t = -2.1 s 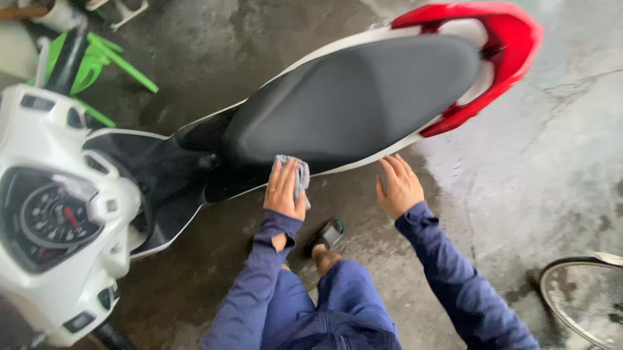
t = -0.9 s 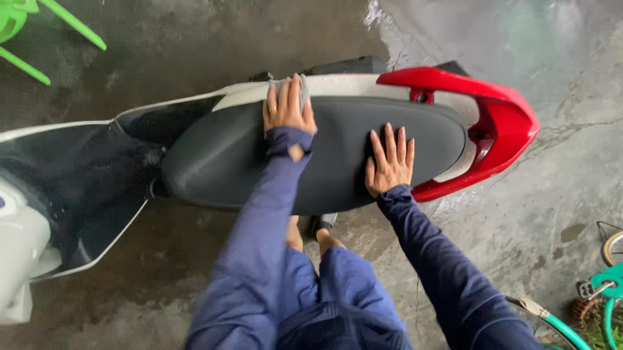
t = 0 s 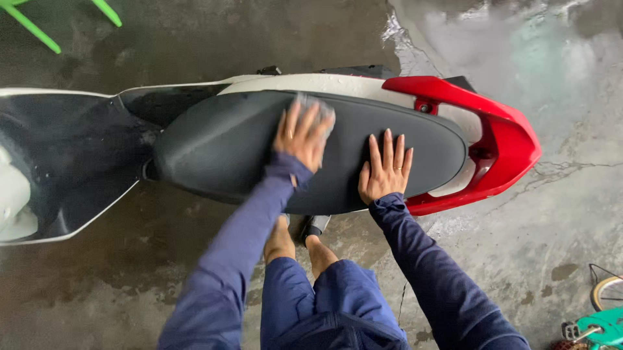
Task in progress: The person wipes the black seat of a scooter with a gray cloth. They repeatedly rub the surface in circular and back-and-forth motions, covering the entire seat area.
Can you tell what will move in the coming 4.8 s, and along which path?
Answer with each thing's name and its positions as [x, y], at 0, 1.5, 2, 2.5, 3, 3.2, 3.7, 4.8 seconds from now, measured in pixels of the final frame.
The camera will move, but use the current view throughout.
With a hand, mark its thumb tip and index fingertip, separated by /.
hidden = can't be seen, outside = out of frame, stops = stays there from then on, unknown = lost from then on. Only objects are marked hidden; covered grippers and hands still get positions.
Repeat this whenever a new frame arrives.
gray cloth: [313, 113] [320, 101] [264, 102] [308, 113] [257, 123] [203, 127] [250, 164] [352, 106]
left hand: [324, 138]/[332, 117] [336, 127]/[344, 109] [284, 109]/[277, 84] [319, 137]/[330, 121] [271, 138]/[276, 123] [218, 136]/[207, 115] [269, 172]/[264, 168] [374, 131]/[377, 108]
right hand: [366, 163]/[371, 135] [395, 158]/[403, 126] [398, 160]/[404, 129] [408, 160]/[416, 129] stops

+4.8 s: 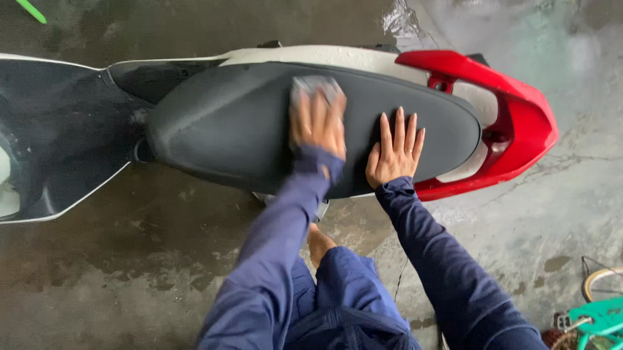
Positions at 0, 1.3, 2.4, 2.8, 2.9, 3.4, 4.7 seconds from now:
gray cloth: [316, 95] [290, 56] [297, 92] [266, 75] [265, 77] [240, 93] [300, 157]
left hand: [339, 120]/[341, 96] [314, 71]/[310, 48] [308, 114]/[311, 88] [283, 92]/[274, 62] [288, 103]/[280, 71] [246, 115]/[239, 88] [316, 177]/[311, 155]

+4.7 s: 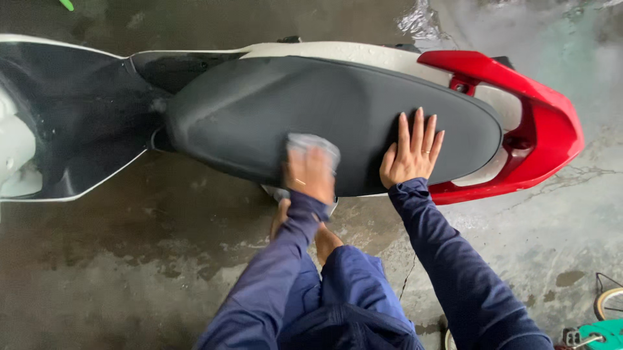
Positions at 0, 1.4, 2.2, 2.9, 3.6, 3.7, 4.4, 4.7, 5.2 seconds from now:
gray cloth: [313, 153] [330, 85] [252, 79] [244, 138] [360, 140] [366, 124] [373, 62] [364, 84] [406, 99]
left hand: [328, 173]/[325, 152] [334, 104]/[342, 81] [273, 100]/[264, 74] [257, 153]/[251, 135] [314, 148]/[311, 118] [313, 150]/[311, 121] [310, 155]/[313, 125] stops
right hand: [394, 145]/[402, 114] [393, 147]/[400, 115] [394, 144]/[403, 113] [394, 146]/[402, 114] [348, 157]/[350, 131] [357, 143]/[354, 116] [353, 85]/[357, 62] [356, 104]/[356, 83] [387, 113]/[393, 87]

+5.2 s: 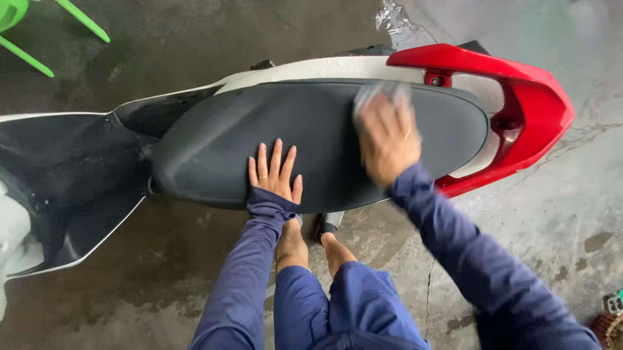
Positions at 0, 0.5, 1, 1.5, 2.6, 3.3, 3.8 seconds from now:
gray cloth: [381, 103] [457, 94] [432, 157] [393, 158] [326, 104] [344, 71] [325, 101]
right hand: [366, 121]/[366, 95] [424, 120]/[426, 93] [422, 172]/[425, 153] [380, 183]/[379, 160] [326, 131]/[311, 105] [337, 95]/[321, 71] [324, 116]/[310, 100]

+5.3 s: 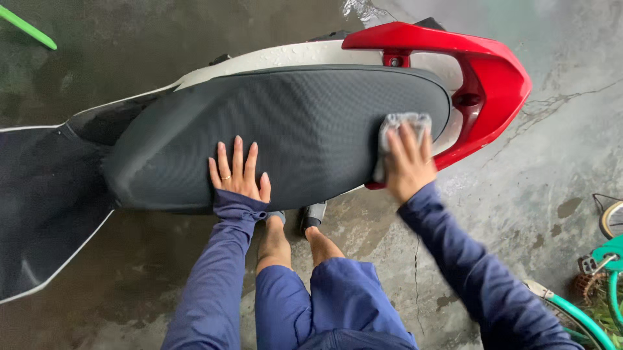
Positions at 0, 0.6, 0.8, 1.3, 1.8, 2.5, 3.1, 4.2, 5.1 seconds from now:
gray cloth: [403, 135] [364, 164] [373, 134] [314, 141] [293, 118] [271, 99] [301, 93] [357, 79] [395, 101]
right hand: [396, 150]/[396, 125] [364, 174]/[350, 150] [353, 163]/[349, 141] [312, 173]/[296, 153] [287, 140]/[273, 118] [280, 124]/[263, 106] [296, 108]/[281, 86] [349, 115]/[340, 76] [376, 112]/[381, 83]

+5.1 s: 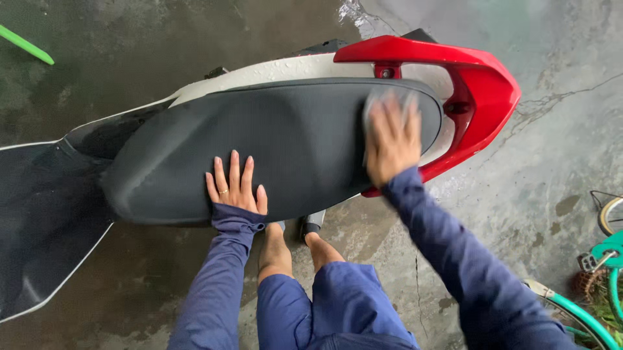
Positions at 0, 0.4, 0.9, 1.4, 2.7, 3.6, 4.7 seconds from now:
gray cloth: [390, 110] [405, 138] [394, 144] [303, 160] [279, 93] [346, 105] [420, 138]
right hand: [373, 121]/[376, 93] [390, 154]/[397, 130] [373, 164]/[375, 141] [305, 185]/[289, 166] [277, 110]/[269, 92] [338, 121]/[333, 95] [407, 156]/[415, 132]

